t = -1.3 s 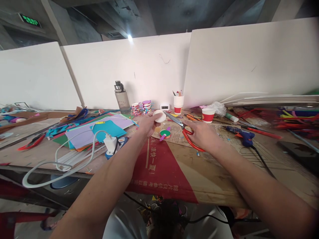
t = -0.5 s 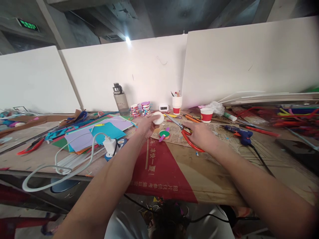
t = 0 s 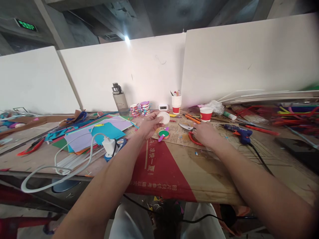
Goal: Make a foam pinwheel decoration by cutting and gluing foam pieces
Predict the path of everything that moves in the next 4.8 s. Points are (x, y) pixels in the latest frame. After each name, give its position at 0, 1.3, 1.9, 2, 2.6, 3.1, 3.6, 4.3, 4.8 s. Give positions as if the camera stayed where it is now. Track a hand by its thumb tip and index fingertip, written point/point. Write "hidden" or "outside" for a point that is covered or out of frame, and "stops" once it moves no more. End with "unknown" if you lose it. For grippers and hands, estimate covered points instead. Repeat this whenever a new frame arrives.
white paper cup bottom: (163, 118) (179, 131) (186, 129) (186, 129) (181, 129) stops
green foam disc assembly with purple strip: (163, 134) (164, 135) (156, 114) (154, 113) (144, 111) (151, 115) (154, 116) (156, 119) (159, 121)
left hand: (165, 118)/(164, 115) (161, 131)/(161, 134) (157, 113)/(153, 111) (155, 112)/(152, 110) (145, 108)/(141, 109) (152, 112)/(149, 114) (156, 113)/(153, 115) (157, 117)/(153, 118) (158, 117)/(159, 117)
right hand: (192, 130)/(191, 128) (176, 134)/(175, 132) (186, 134)/(184, 124) (187, 134)/(185, 124) (157, 127)/(156, 124) (160, 156)/(159, 147) (184, 183)/(180, 160) (164, 153)/(156, 153) (182, 136)/(182, 130)

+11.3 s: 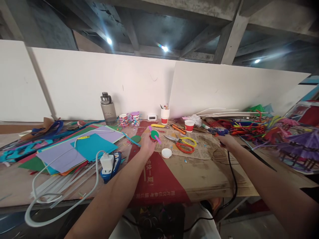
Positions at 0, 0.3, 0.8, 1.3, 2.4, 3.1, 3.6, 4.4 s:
green foam disc assembly with purple strip: (155, 135) (156, 132) (156, 129) (161, 130) (158, 127) (161, 130) (161, 130) (159, 129)
blue hot glue gun: (219, 132) (212, 122) (177, 127) (178, 129) stops
left hand: (152, 132)/(153, 130) (153, 130)/(155, 128) (153, 126)/(155, 127) (159, 128)/(159, 129) (155, 127)/(155, 126) (158, 129)/(159, 128) (159, 129)/(159, 128) (154, 126)/(157, 126)
right hand: (212, 136)/(216, 136) (205, 129)/(207, 125) (175, 133)/(174, 128) (177, 135)/(176, 127) (177, 136)/(176, 129) (178, 135)/(177, 129) (178, 135)/(177, 129) (177, 137)/(175, 131)

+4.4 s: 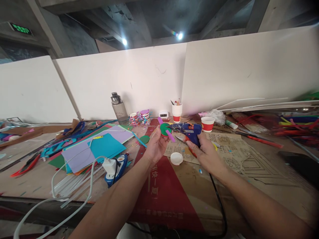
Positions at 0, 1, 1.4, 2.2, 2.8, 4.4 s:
left hand: (160, 127)/(163, 127) (161, 126)/(170, 127) (160, 126)/(168, 127) (160, 126)/(168, 128) (158, 125)/(167, 128) (163, 128)/(164, 130)

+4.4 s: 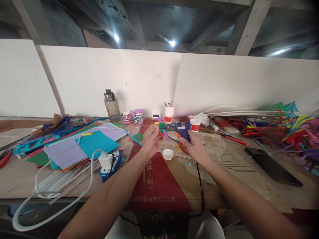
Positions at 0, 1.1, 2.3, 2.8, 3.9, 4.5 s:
white paper cup bottom: (168, 155) (168, 155) (179, 130) (174, 134) (173, 136) (173, 138)
green foam disc assembly with purple strip: (162, 128) (159, 126) (166, 130) (168, 133) (173, 137) (173, 139)
blue hot glue gun: (182, 129) hidden (223, 146) stops
left hand: (159, 126)/(159, 128) (155, 123)/(157, 125) (165, 133)/(165, 125) (171, 140)/(172, 127) (170, 133)/(173, 131) (171, 134)/(172, 131)

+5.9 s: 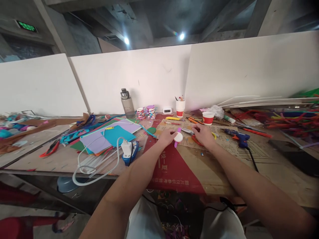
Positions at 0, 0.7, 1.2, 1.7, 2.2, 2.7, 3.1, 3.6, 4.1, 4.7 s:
blue foam strip: (151, 133) (151, 133) (150, 134) (159, 129) (172, 122) (167, 126) (172, 128) (174, 126) (168, 119) (178, 125)
left hand: (177, 133)/(178, 135) (189, 135)/(182, 143) (197, 140)/(187, 148) (181, 124)/(179, 136) (171, 116)/(172, 118) (169, 120)/(167, 117) (171, 123)/(169, 121) (175, 122)/(172, 120) (170, 117)/(168, 117) (182, 125)/(179, 126)
right hand: (193, 128)/(192, 131) (179, 131)/(179, 132) (155, 139)/(154, 138) unknown

